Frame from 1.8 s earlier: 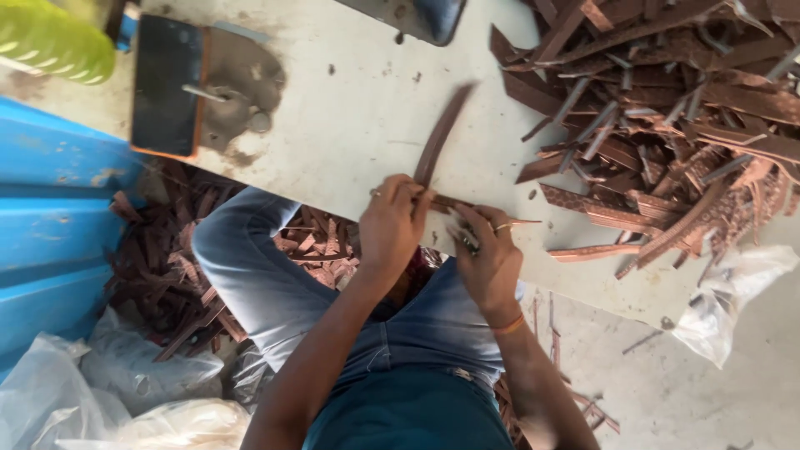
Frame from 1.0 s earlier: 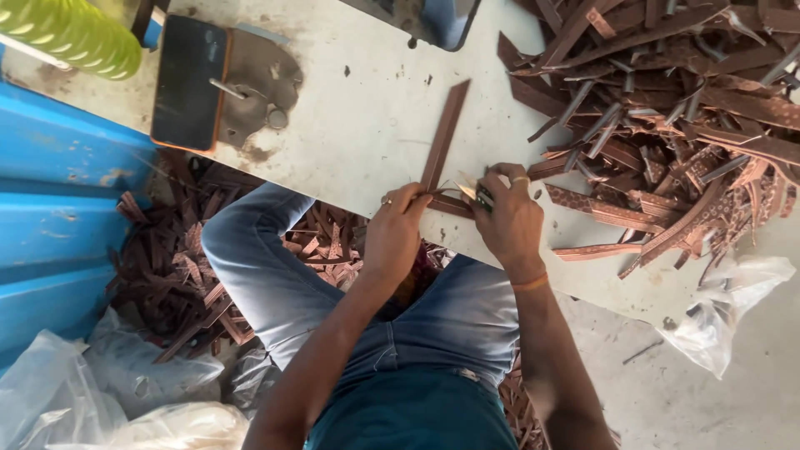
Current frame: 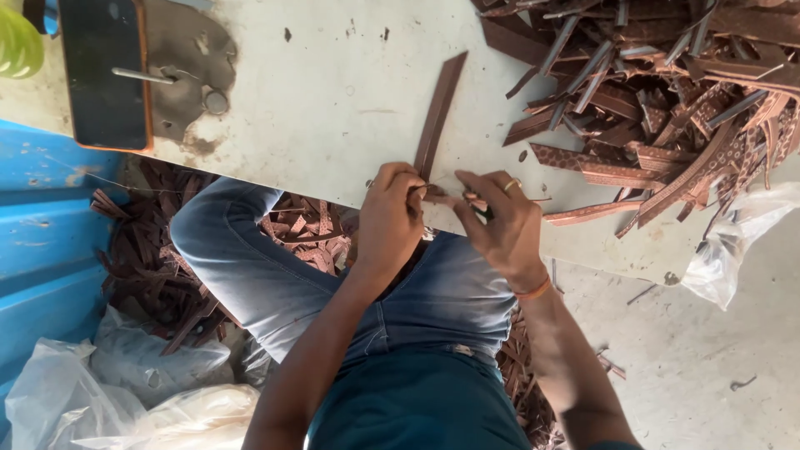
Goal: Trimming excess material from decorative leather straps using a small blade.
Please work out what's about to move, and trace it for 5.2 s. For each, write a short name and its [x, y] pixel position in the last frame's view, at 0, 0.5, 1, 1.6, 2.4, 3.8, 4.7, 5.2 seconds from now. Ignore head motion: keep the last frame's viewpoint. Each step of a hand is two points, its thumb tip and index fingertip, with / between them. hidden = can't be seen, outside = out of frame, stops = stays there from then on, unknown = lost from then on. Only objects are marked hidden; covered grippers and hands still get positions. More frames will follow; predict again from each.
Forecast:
small thread snips with dark handle: [476, 205] [467, 206] [446, 193] [442, 193] [444, 192] [436, 192] [458, 195] [465, 208]
brown V-shaped leather strap: [435, 127] [442, 124] [447, 136] stops
right hand: [448, 199]/[461, 174] [448, 204]/[462, 186] [447, 200]/[452, 189] [453, 195]/[448, 187] [455, 193]/[446, 189] [446, 197]/[441, 193] [442, 198]/[446, 182] [442, 208]/[456, 180]

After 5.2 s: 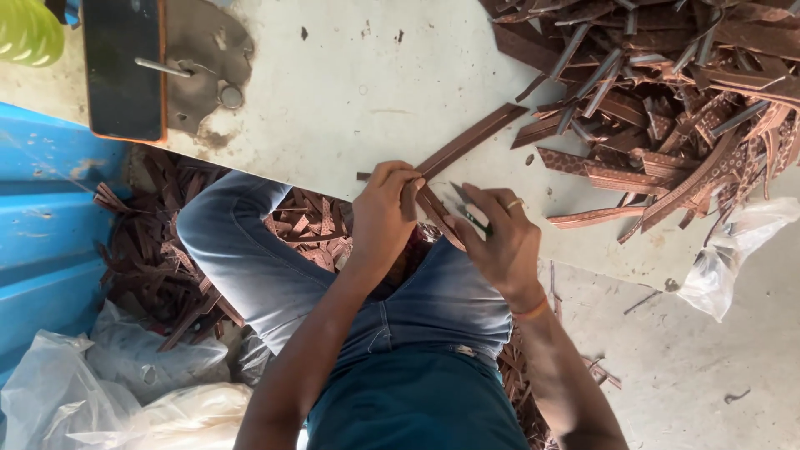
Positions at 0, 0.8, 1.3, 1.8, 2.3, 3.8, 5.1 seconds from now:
small thread snips with dark handle: [472, 214] [452, 208] [457, 202] [457, 203] [453, 200] [444, 201] [444, 201]
thin gray-brown strip: [370, 177] [378, 186] [392, 187] [387, 187] [385, 186] [393, 175] [383, 174]
left hand: [423, 182]/[418, 178] [422, 185]/[422, 184] [420, 185]/[423, 183] [420, 184]/[422, 180] [412, 182]/[417, 177] [399, 173]/[401, 176] [395, 166]/[397, 174]
right hand: [449, 212]/[465, 186] [444, 209]/[452, 195] [448, 205]/[460, 194] [446, 202]/[455, 192] [441, 202]/[451, 189] stops

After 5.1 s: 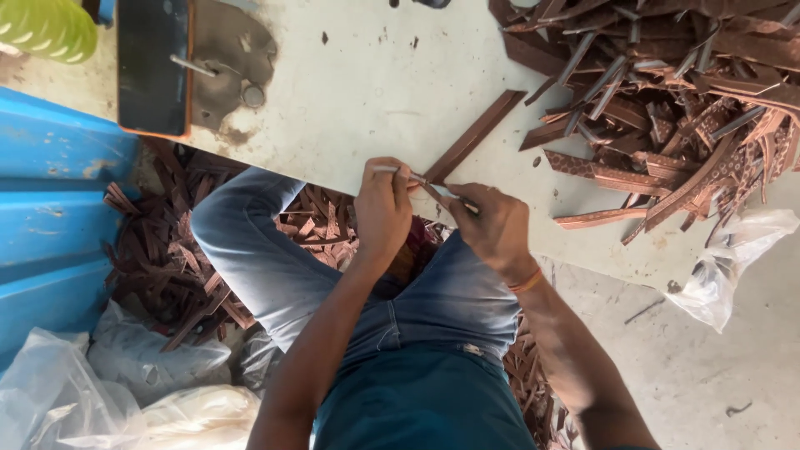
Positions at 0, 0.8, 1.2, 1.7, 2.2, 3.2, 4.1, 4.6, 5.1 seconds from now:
small thread snips with dark handle: [452, 196] [454, 190] [448, 191] [449, 221] [614, 216] [510, 252] [478, 195] [493, 211] [483, 219]
brown V-shaped leather strap: [465, 145] [467, 151] [471, 154] [447, 155] hidden hidden hidden hidden hidden
brown V-shaped leather strap: [600, 217] [600, 217] [600, 217] [600, 217] [575, 227] [460, 217] [451, 141] [466, 147] [472, 145]
thin gray-brown strip: [392, 170] [374, 161] [336, 163] hidden hidden hidden hidden hidden hidden
left hand: [404, 162]/[406, 170] [392, 159]/[402, 166] [340, 153]/[356, 152] [373, 237]/[379, 242] [391, 239]/[388, 235] [454, 221]/[454, 213] [429, 203]/[420, 188] [438, 201]/[432, 191] [432, 195]/[430, 193]
right hand: [449, 194]/[453, 186] [444, 192]/[450, 178] [436, 191]/[445, 186] [421, 230]/[431, 196] [612, 195]/[609, 180] [483, 240]/[493, 214] [473, 202]/[478, 189] [461, 209]/[477, 182] [463, 209]/[468, 198]

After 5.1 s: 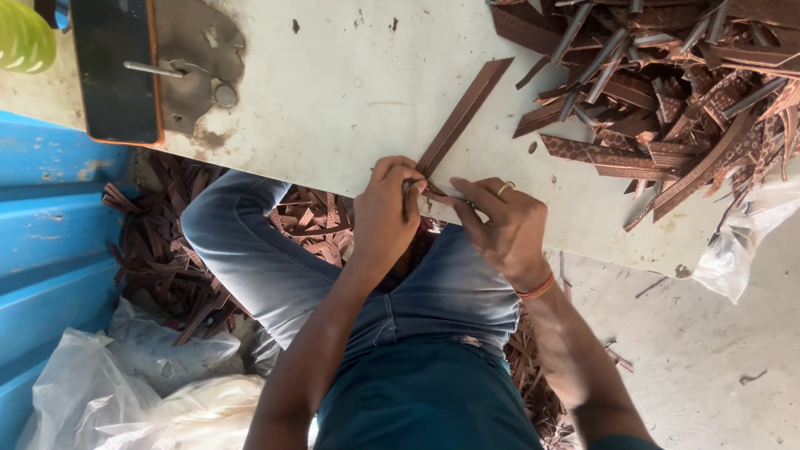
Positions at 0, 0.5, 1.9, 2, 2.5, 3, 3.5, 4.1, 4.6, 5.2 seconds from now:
small thread snips with dark handle: [472, 204] [440, 189] [435, 181] [432, 179] [435, 186] stops
brown V-shaped leather strap: [456, 125] [450, 125] [444, 119] [440, 115] [445, 125] [452, 127] [447, 126] [451, 130] [454, 133] [456, 135]
thin gray-brown strip: [406, 200] [407, 196] [405, 200] [411, 203] [396, 196] [390, 194] [389, 199] [386, 199] [395, 206] [382, 203]
left hand: [420, 181]/[417, 179] [420, 179]/[418, 177] [418, 179]/[415, 176] [417, 181]/[415, 176] [411, 176]/[411, 177] [408, 179]/[410, 178] [409, 179]/[411, 178] [407, 178]/[410, 180] [400, 176]/[396, 177] [396, 176]/[396, 178]
right hand: [451, 194]/[456, 182] [449, 192]/[449, 185] [441, 183]/[440, 175] [439, 178]/[440, 174] [445, 189]/[445, 182] [444, 192]/[443, 185] [431, 187]/[432, 180] [436, 196]/[437, 184] [436, 191]/[437, 182] [432, 190]/[436, 185]

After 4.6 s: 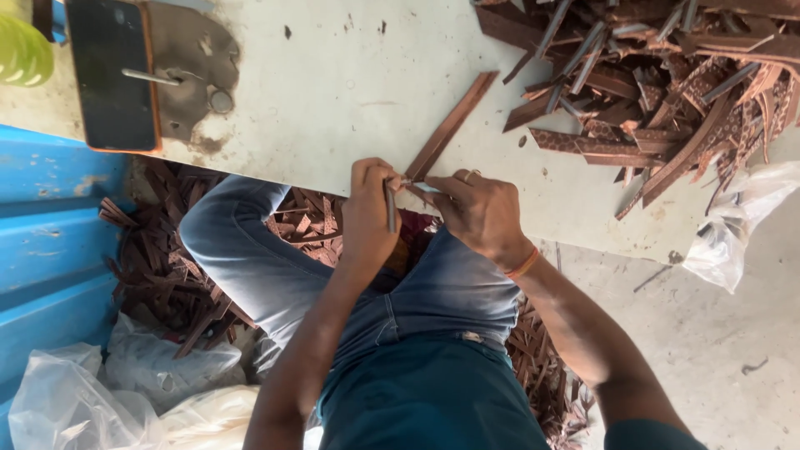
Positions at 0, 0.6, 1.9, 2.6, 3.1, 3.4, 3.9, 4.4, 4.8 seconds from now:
small thread snips with dark handle: [426, 188] [427, 187] [431, 186] [457, 193] [356, 281] [736, 164] [451, 268] [512, 242] [453, 216]
brown V-shaped leather strap: [445, 131] [447, 132] [442, 130] [472, 129] [250, 314] hidden hidden hidden hidden
brown V-shaped leather strap: [692, 156] [692, 156] [692, 156] [692, 156] [692, 156] [747, 131] [459, 163] [402, 110] [414, 112]
thin gray-brown strip: [390, 206] [377, 203] [362, 203] [339, 217] hidden hidden hidden hidden hidden
left hand: [394, 177]/[390, 178] [390, 176]/[390, 179] [379, 178]/[381, 183] [359, 212]/[365, 209] [403, 227]/[400, 221] [412, 227]/[409, 228] [425, 202]/[438, 200] [362, 134]/[380, 138] [397, 179]/[393, 193]
right hand: [430, 190]/[430, 180] [426, 189]/[430, 184] [426, 188]/[433, 183] [432, 200]/[449, 172] [381, 280]/[367, 240] [712, 139]/[762, 135] [438, 260]/[451, 221] [478, 218]/[483, 204] [449, 215]/[451, 191]

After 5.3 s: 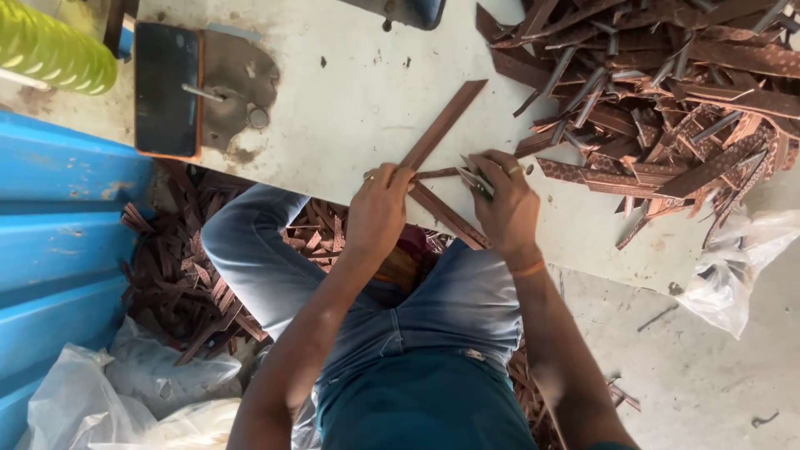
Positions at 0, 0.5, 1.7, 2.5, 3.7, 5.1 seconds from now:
small thread snips with dark handle: [478, 181] [464, 186] [448, 204] [437, 197] stops
brown V-shaped leather strap: [438, 130] [446, 137] [452, 144] [454, 143] [451, 135] [454, 142]
left hand: [412, 186]/[407, 177] [416, 189]/[414, 182] [415, 187]/[414, 188] [416, 189]/[418, 189] [418, 189]/[419, 183] [408, 179]/[415, 175]
right hand: [469, 181]/[477, 159] [435, 191]/[433, 177] [450, 207]/[449, 191] [443, 203]/[443, 192] [441, 192]/[441, 183] [437, 198]/[441, 185]

